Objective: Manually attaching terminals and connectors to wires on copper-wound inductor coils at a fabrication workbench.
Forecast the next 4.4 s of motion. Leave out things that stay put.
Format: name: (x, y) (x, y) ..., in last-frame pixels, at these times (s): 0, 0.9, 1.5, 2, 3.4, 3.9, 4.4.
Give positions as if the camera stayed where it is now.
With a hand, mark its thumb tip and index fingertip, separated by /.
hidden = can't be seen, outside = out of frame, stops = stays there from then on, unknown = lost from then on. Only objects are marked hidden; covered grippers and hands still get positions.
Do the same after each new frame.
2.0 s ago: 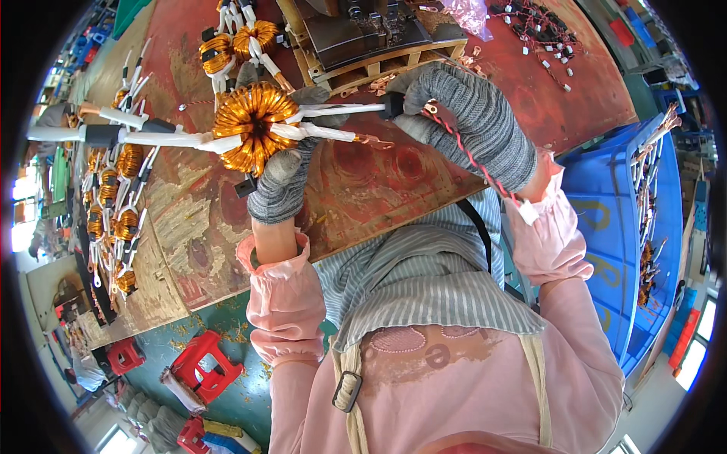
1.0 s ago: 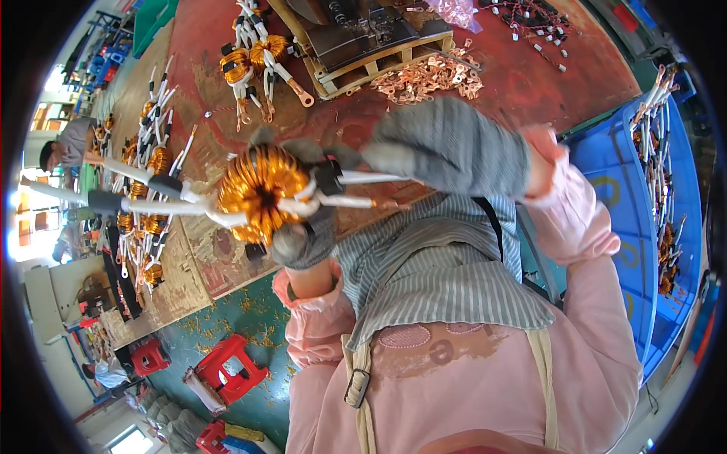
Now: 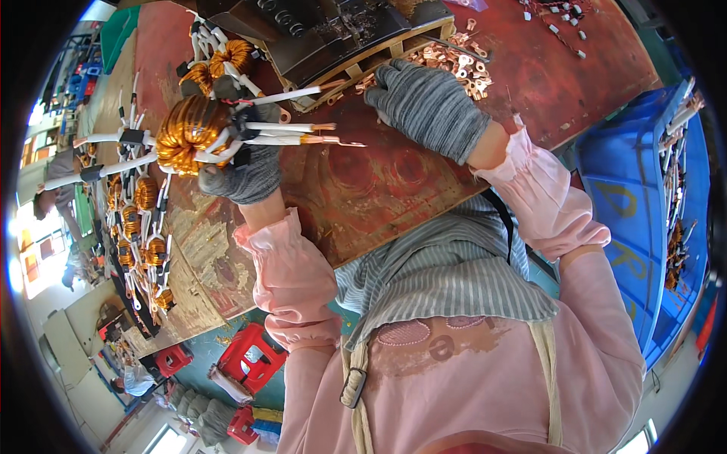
copper-wound toroidal coil with white leads: (193, 134) (205, 134) (201, 114) (201, 101) (198, 112) (183, 143) (183, 145)
black ring component with red twisted wire and white plug: (242, 123) (260, 125) (256, 98) (246, 82) (244, 96) (227, 121) (228, 119)
copper ring terminal: hidden (349, 88) (338, 41) (337, 22) hidden (315, 169) hidden
left hand: (195, 189)/(207, 119) (207, 171)/(224, 113) (213, 148)/(215, 96) (209, 134)/(217, 85) (199, 140)/(210, 91) (178, 195)/(195, 126) (175, 192)/(187, 133)
right hand: (383, 111)/(375, 93) (376, 89)/(361, 80) (361, 35)/(352, 29) (353, 9)/(344, 5) (345, 83)/(336, 47) (391, 72)/(379, 58) (376, 99)/(372, 82)

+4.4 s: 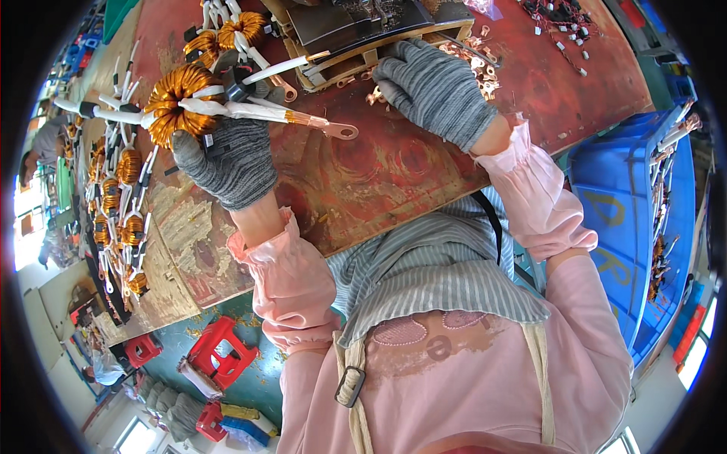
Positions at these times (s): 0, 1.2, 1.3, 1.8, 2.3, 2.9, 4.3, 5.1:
copper-wound toroidal coil with white leads: (184, 104) (206, 88) (211, 78) (217, 42) (218, 45) (218, 45) (221, 63) (217, 50)
black ring component with red twisted wire and white plug: (236, 83) (262, 72) (270, 65) hidden hidden hidden hidden hidden
copper ring terminal: hidden (333, 136) (332, 140) (333, 97) (338, 91) (338, 92) hidden hidden
copper ring terminal: hidden (354, 56) (363, 47) (366, 9) (358, 3) (355, 5) hidden hidden
left hand: (167, 154)/(189, 94) (191, 129)/(216, 69) (200, 115)/(219, 60) (230, 58)/(236, 27) (230, 52)/(231, 32) (228, 53)/(232, 32) (247, 80)/(206, 62) (189, 146)/(157, 144)
right hand: (390, 86)/(387, 70) (384, 56)/(360, 46) (390, 51)/(369, 39) (389, 2)/outside outside outside (365, 181)/(360, 166) (383, 206)/(376, 199)

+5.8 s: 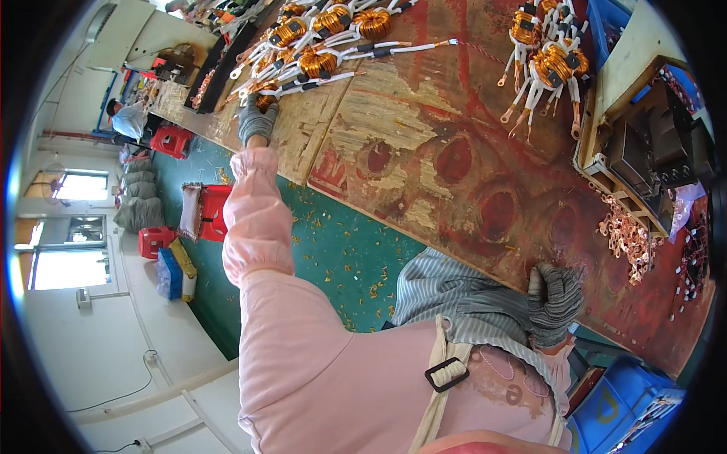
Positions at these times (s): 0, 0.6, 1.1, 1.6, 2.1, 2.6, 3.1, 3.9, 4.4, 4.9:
copper-wound toroidal coil with white leads: (264, 96) (274, 114) (250, 177) (410, 219) (596, 254) (560, 177) (558, 104) (561, 128) (579, 141) (588, 147)
black ring component with red twisted wire and white plug: hidden hidden hidden hidden hidden hidden (691, 259) (681, 291) (657, 297) (624, 260)
left hand: (276, 106)/(255, 96) (288, 125)/(266, 99) (263, 179)/(248, 152) (338, 227)/(418, 137) (489, 275)/(559, 208) (490, 181)/(500, 135) (508, 133)/(559, 99) (546, 152)/(560, 128) (570, 165)/(581, 140) (586, 183)/(589, 131)
right hand: (539, 275)/(544, 268) (537, 274)/(544, 269) (537, 276)/(544, 270) (541, 275)/(548, 247) (599, 318)/(602, 289) (585, 279)/(593, 259) (692, 257)/(696, 261) (689, 310)/(694, 291) (656, 297)/(665, 288) (644, 267)/(634, 248)

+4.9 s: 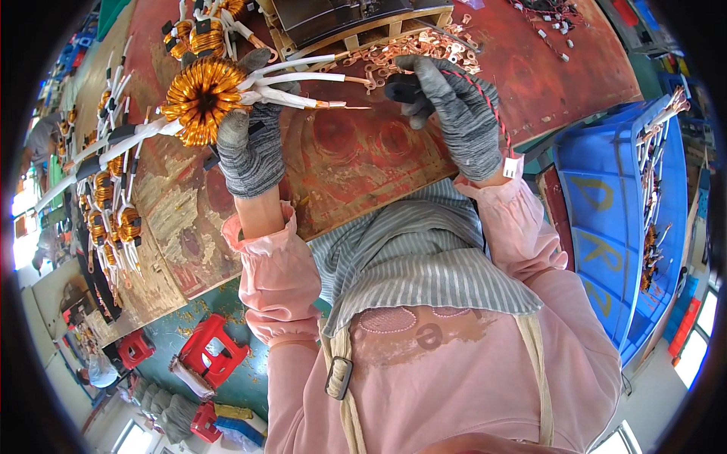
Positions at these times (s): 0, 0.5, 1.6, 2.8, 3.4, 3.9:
copper-wound toroidal coil with white leads: (207, 100) (211, 102) (267, 97) (212, 64) (220, 66) (213, 40)
black ring component with red twisted wire and white plug: (401, 89) (379, 86) (325, 105) (271, 62) (276, 71) (271, 46)
copper ring terminal: hidden hidden hidden (378, 35) (356, 43) outside
left hand: (238, 118)/(237, 64) (239, 116)/(234, 70) (258, 147)/(271, 96) (177, 101)/(207, 52) (182, 101)/(215, 53) (182, 70)/(207, 35)
right hand: (428, 65)/(404, 65) (406, 66)/(382, 67) (368, 81)/(321, 66) (392, 41)/(385, 26) (382, 38)/(368, 34) outside

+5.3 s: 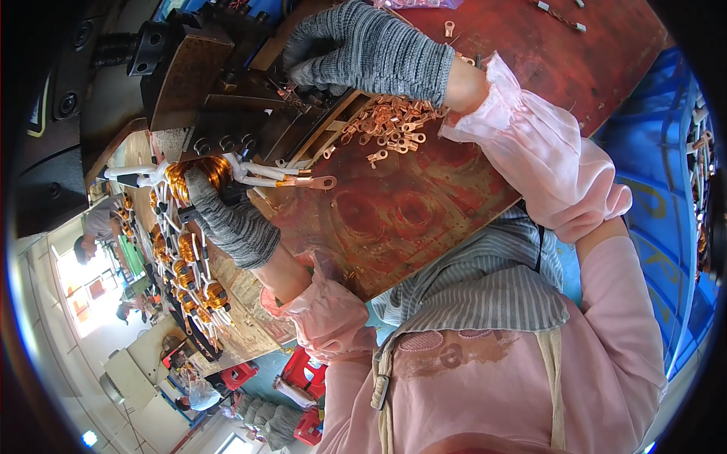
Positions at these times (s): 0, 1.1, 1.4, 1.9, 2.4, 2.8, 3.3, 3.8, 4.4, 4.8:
copper-wound toroidal coil with white leads: (199, 177) (199, 178) (199, 176) (208, 191) (218, 191) (216, 187) (211, 185) (208, 175) (193, 182) (191, 172)
black ring component with red twisted wire and white plug: hidden hidden hidden (258, 179) (276, 193) (273, 181) (268, 172) (259, 154) hidden hidden
copper ring terminal: (285, 90) (291, 86) (285, 91) (306, 163) (331, 206) (328, 180) (336, 147) (306, 123) (288, 99) (285, 90)
left hand: (223, 176)/(197, 166) (221, 176)/(190, 168) (222, 176)/(191, 171) (204, 225)/(200, 187) (214, 227)/(210, 193) (211, 221)/(207, 191) (207, 220)/(203, 182) (205, 199)/(200, 168) (204, 168)/(190, 163) (182, 170)/(179, 155)
right hand: (297, 78)/(293, 64) (309, 49)/(311, 38) (294, 76)/(281, 56) (331, 169)/(315, 151) (348, 202)/(325, 190) (347, 187)/(329, 170) (330, 171)/(321, 147) (325, 117)/(314, 107) (297, 78)/(284, 69) (301, 68)/(293, 47)

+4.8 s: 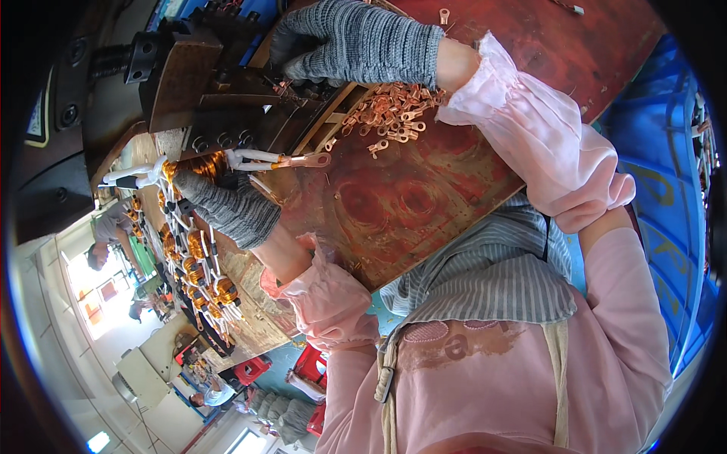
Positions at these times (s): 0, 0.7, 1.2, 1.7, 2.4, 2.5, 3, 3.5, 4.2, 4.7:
copper-wound toroidal coil with white leads: (195, 170) (193, 173) (195, 165) (204, 180) (229, 198) (226, 205) (225, 201) (226, 203) (208, 191) (207, 195)
black ring component with red twisted wire and white plug: hidden hidden hidden (247, 169) (285, 201) (277, 205) (273, 198) (275, 200) (253, 176) (248, 176)
copper ring terminal: (282, 86) (283, 85) (290, 74) (286, 147) (359, 238) (346, 238) (336, 229) (341, 235) (329, 177) (315, 177)
copper ring terminal: hidden hidden hidden hidden hidden hidden hidden (320, 144) (289, 97) (282, 86)
left hand: (187, 169)/(183, 155) (190, 175)/(175, 164) (213, 161)/(172, 168) (193, 217)/(193, 171) (211, 241)/(207, 189) (211, 245)/(208, 193) (212, 239)/(211, 192) (206, 241)/(208, 192) (198, 231)/(187, 171) (196, 232)/(190, 180)
right hand: (296, 64)/(288, 44) (295, 59)/(289, 41) (318, 11)/outside (343, 88)/(335, 77) (365, 132)/(360, 111) (375, 138)/(370, 117) (373, 143)/(366, 125) (331, 134)/(318, 127) (301, 76)/(293, 74) (287, 70)/(284, 66)

